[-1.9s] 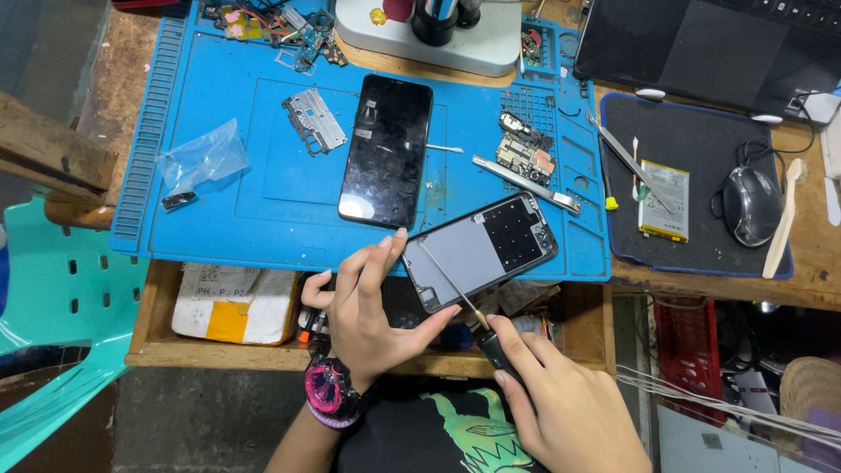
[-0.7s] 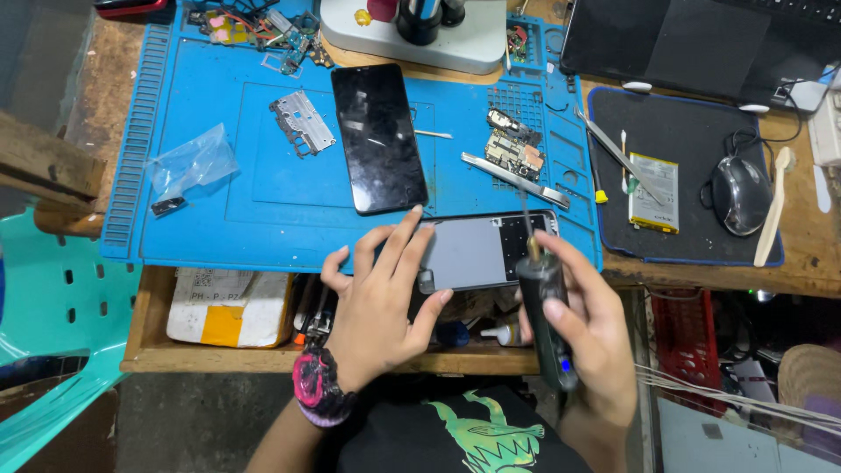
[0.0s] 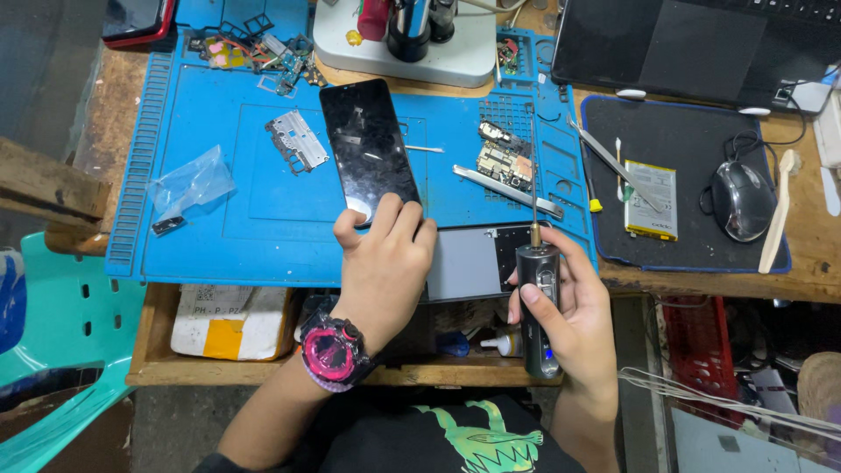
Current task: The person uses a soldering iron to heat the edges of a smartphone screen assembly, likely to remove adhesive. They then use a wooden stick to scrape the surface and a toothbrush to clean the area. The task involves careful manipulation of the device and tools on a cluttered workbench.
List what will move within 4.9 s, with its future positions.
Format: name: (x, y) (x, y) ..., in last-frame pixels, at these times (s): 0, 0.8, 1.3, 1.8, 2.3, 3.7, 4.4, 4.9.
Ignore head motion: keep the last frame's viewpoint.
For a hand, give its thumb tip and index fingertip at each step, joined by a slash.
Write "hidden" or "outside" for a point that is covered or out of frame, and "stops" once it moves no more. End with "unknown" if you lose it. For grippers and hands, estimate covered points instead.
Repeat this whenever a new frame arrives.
black rotary tool with long metal tip: (537, 272) (538, 273) (535, 276) (542, 290) (522, 292) (506, 271) (547, 411) (567, 463)
left hand: (414, 245)/(424, 238) (413, 232)/(422, 225) (415, 243)/(421, 236) (409, 228)/(414, 239) (424, 226)/(427, 222) (410, 273)/(401, 241) (398, 332)/(422, 306) (420, 444)/(430, 451)
right hand: (523, 288)/(537, 232) (524, 291)/(540, 234) (521, 294)/(535, 238) (524, 305)/(550, 253) (503, 302)/(529, 254) (498, 279)/(497, 236) (555, 445)/(527, 386) outside/(555, 448)

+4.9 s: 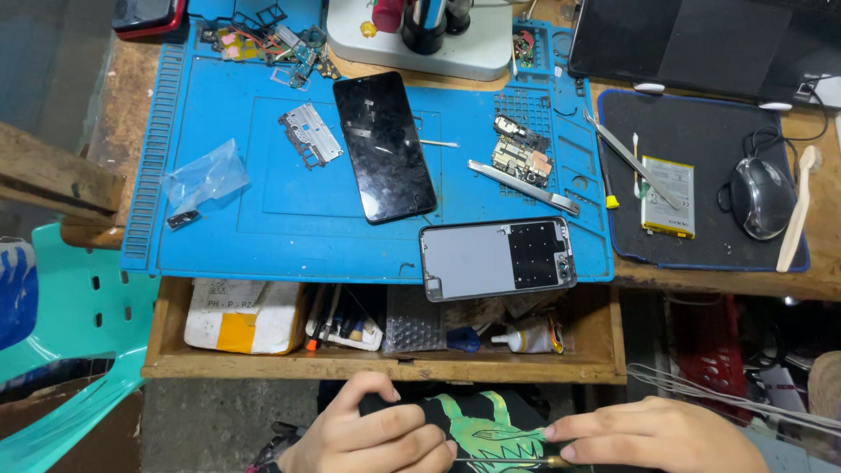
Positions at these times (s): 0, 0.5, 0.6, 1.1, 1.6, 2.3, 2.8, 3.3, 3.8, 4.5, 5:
black rotary tool with long metal tip: (581, 461) (573, 438) (568, 420) (561, 402) (622, 337) (570, 288) (555, 292) (549, 283) stops
phone frame with grey and black inner panel: (497, 259) (497, 259) (497, 259) (497, 259) (497, 259) (493, 263) (488, 269) (483, 270) stops
left hand: (434, 441)/(444, 447) (427, 432)/(426, 431) (419, 416)/(412, 415) (407, 397)/(402, 394) (279, 397)/(276, 385) (462, 315)/(387, 220) (444, 297)/(385, 204) (435, 293)/(386, 223) stops
right hand: outside/(569, 446) outside/(561, 438) (586, 456)/(552, 416) (589, 433)/(550, 393) (629, 366)/(618, 309) (571, 318)/(571, 258) (557, 327)/(546, 250) (553, 316)/(542, 244) (552, 304)/(540, 241) (548, 304)/(534, 241) (548, 308)/(532, 245)

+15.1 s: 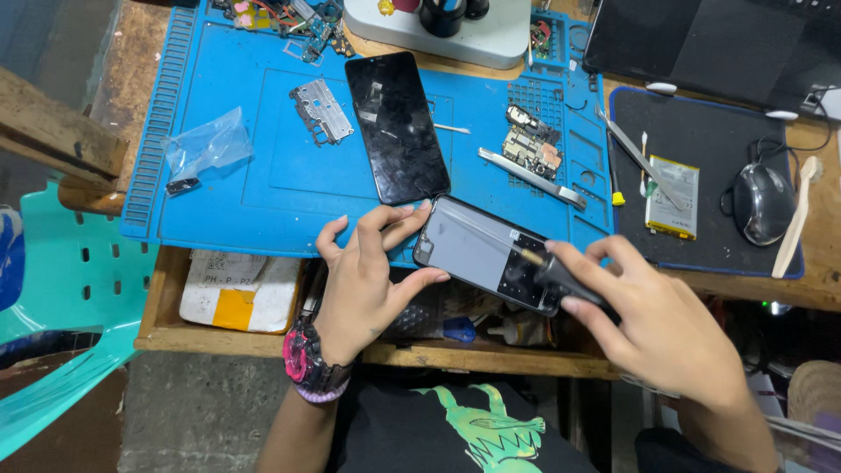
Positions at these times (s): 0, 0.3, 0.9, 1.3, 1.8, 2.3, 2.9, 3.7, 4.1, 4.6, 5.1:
black rotary tool with long metal tip: (560, 275) (559, 274) (553, 272) (553, 274) (552, 280) (554, 279) (552, 282) (552, 282) (552, 283) (598, 256) (572, 247)
left hand: (442, 275)/(397, 216) (443, 275)/(398, 216) (443, 274)/(396, 215) (443, 274)/(398, 215) (444, 275)/(398, 214) (443, 276)/(397, 215) (446, 275)/(400, 215) (447, 274)/(398, 212) (445, 274)/(399, 214) (445, 272)/(404, 214) (431, 225)/(428, 205)
right hand: (567, 302)/(552, 243) (560, 302)/(550, 238) (554, 301)/(542, 241) (555, 305)/(539, 243) (559, 308)/(538, 247) (557, 307)/(541, 249) (557, 309)/(532, 249) (557, 309)/(533, 249) (558, 311)/(532, 251) (593, 285)/(603, 210) (550, 271)/(578, 221)

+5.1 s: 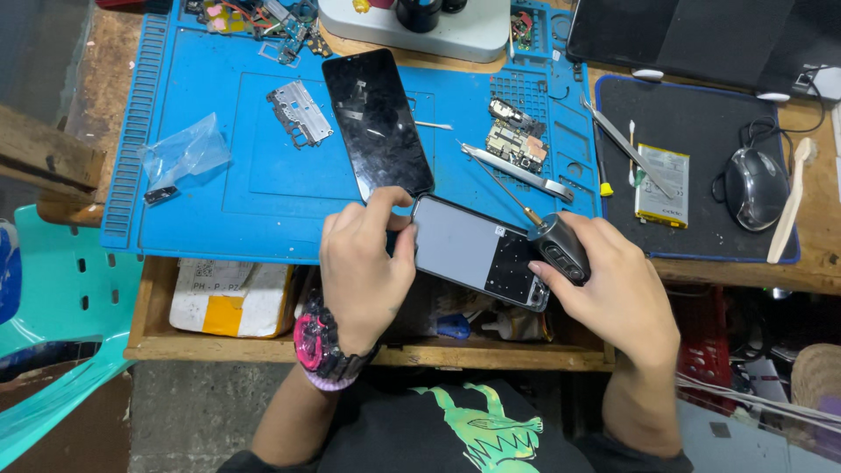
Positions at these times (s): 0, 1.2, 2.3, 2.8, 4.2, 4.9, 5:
black rotary tool with long metal tip: (555, 242) (561, 246) (568, 307) stops
left hand: (410, 225)/(406, 205) (414, 227)/(411, 210) (474, 198)/(484, 171) (454, 204)/(484, 182) (449, 202)/(452, 195) (455, 189)/(456, 186) (455, 173)/(444, 172)
right hand: (534, 267)/(560, 216) (535, 271)/(567, 220) (527, 324)/(556, 287) (518, 328)/(543, 288) (519, 322)/(547, 289) stops

